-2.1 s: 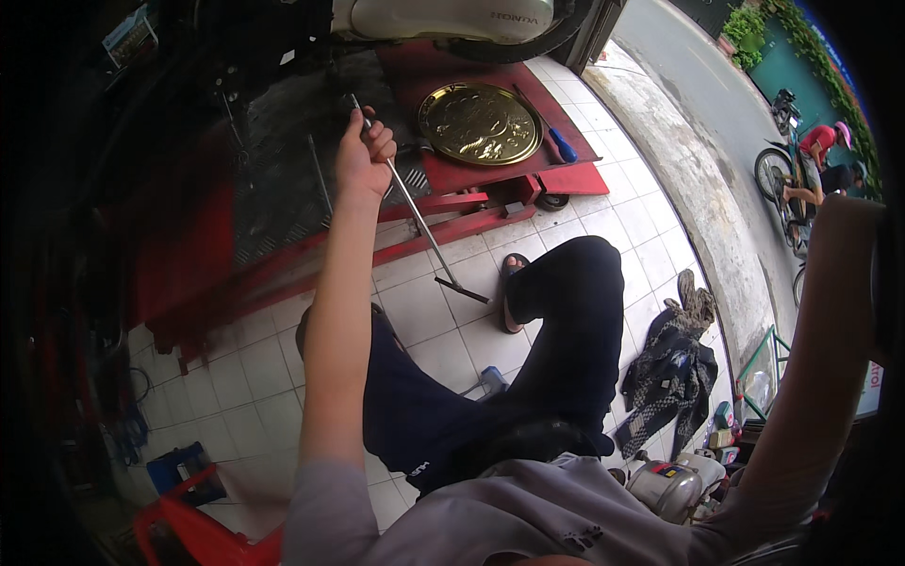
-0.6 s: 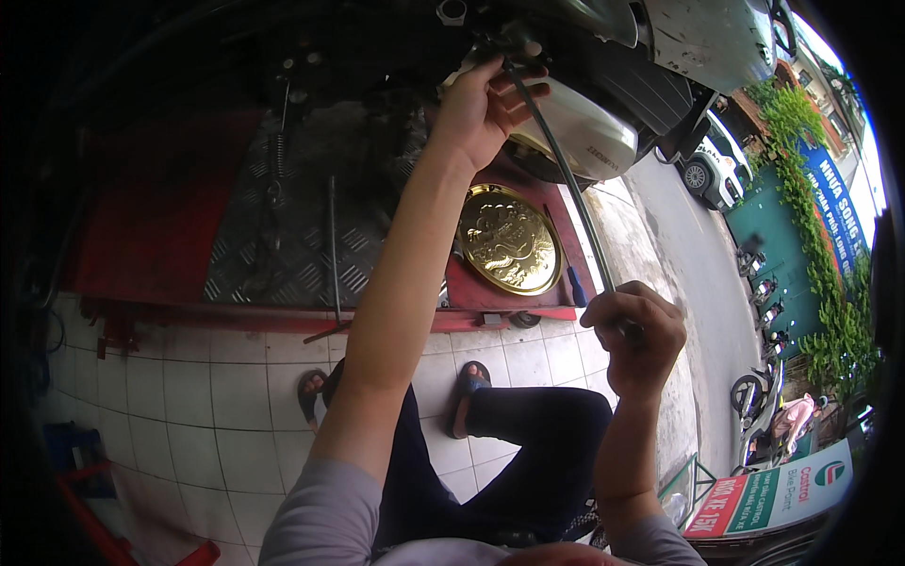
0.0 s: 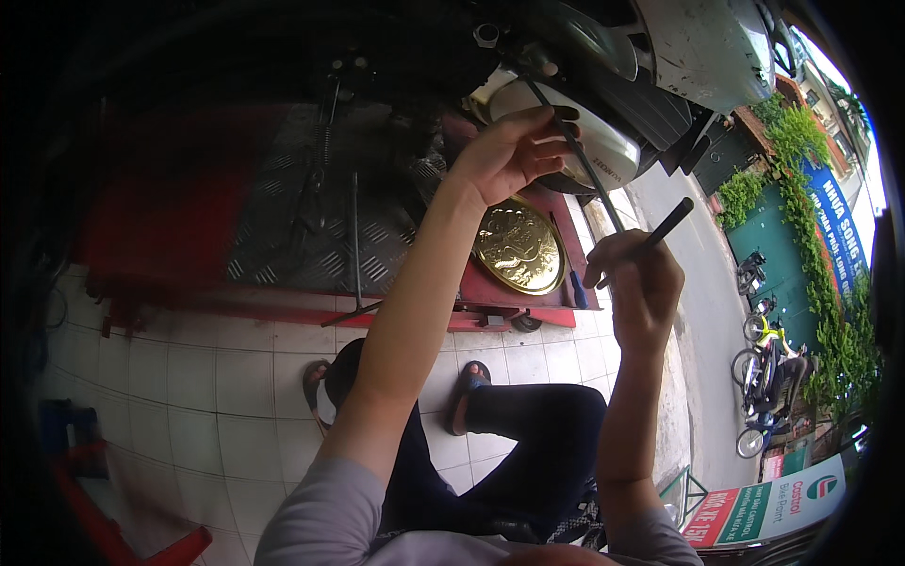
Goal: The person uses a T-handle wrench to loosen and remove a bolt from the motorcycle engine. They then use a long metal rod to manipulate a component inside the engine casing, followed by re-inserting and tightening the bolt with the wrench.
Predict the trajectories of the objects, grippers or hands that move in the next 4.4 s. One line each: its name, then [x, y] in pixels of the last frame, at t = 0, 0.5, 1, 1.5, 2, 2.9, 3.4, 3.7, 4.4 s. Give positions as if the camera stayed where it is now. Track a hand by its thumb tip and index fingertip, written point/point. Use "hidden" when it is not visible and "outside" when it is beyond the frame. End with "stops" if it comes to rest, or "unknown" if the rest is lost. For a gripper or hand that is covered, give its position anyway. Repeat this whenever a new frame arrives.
T-handle wrench: [587, 167] [565, 134] [553, 135] [548, 149] [547, 142] [545, 152] [556, 157] [561, 154] [552, 148]
left hand: [544, 108]/[565, 112] [564, 134]/[577, 134] [554, 128]/[562, 141] [632, 298]/[614, 224] [549, 340]/[558, 225] [561, 321]/[505, 223] [580, 292]/[537, 209] [577, 295]/[548, 197] [588, 224]/[610, 167]
right hand: [616, 259]/[606, 247] [638, 224]/[610, 203] [607, 192]/[590, 216] [562, 196]/[539, 198] [562, 166]/[535, 155] [555, 143]/[530, 127] [551, 138]/[533, 124] [552, 135]/[537, 120] [551, 148]/[528, 132]

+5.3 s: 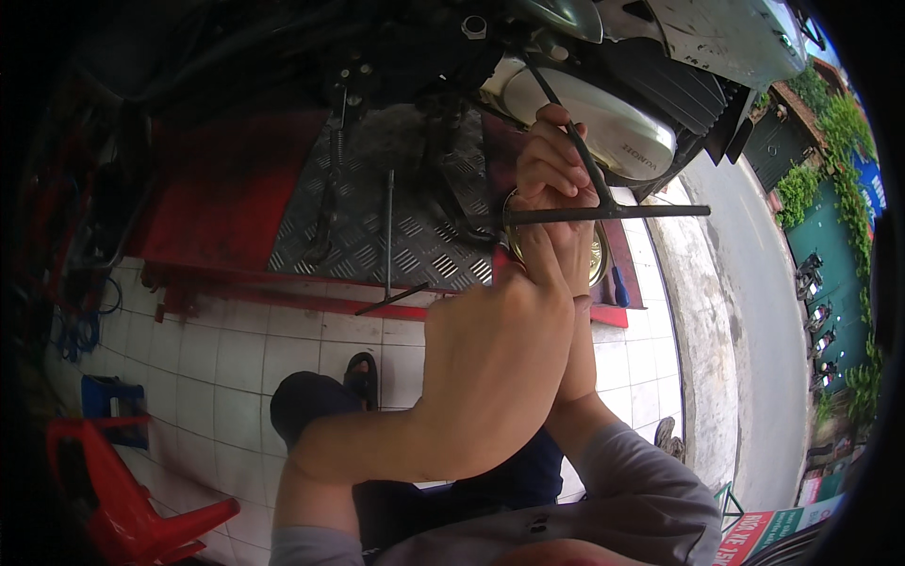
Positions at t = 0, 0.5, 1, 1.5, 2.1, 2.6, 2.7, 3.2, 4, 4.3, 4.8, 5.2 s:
T-handle wrench: [573, 134] [562, 130] [543, 107] [564, 131] [540, 120] [541, 132] [533, 132] [546, 136] [536, 253] [573, 296] [598, 280] [602, 270]
left hand: [570, 305]/[545, 203] [604, 310]/[577, 228] [608, 294]/[579, 196] [612, 275]/[556, 172] [575, 196]/[539, 114] [593, 255]/[629, 179] [604, 270]/[627, 180] [624, 280]/[655, 189] [514, 272]/[484, 261] [510, 344]/[485, 318] [550, 360]/[554, 345] [580, 306]/[583, 298]
right hand: [579, 127]/[560, 113] [570, 123]/[551, 106] [573, 123]/[553, 109] [562, 115]/[546, 101] [554, 116]/[533, 103] [568, 147]/[539, 161] [562, 145]/[537, 160] [565, 127]/[545, 152] [496, 299]/[486, 297] [528, 306]/[521, 306] [591, 267]/[577, 275] [584, 274]/[579, 268]

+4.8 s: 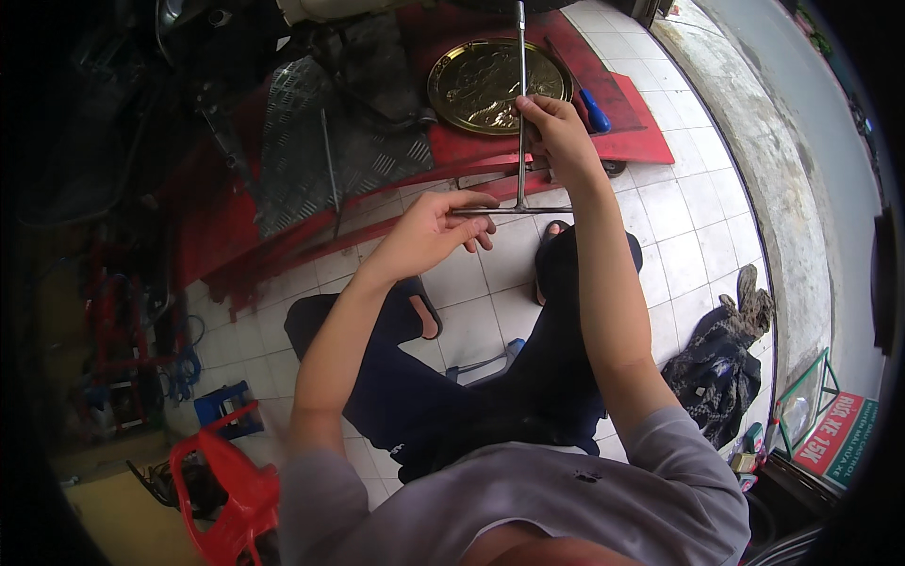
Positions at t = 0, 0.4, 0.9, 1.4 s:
T-handle wrench: [522, 113] [540, 101] [560, 96] [578, 97]
round gold tray: [498, 86] [498, 86] [500, 95] [489, 105]
left hand: [484, 221]/[497, 202] [509, 149]/[518, 139] [489, 147]/[486, 140] [466, 56]/[477, 51]
right hand: [513, 102]/[508, 117] [528, 113]/[528, 109] [555, 108]/[563, 99] [572, 99]/[580, 94]

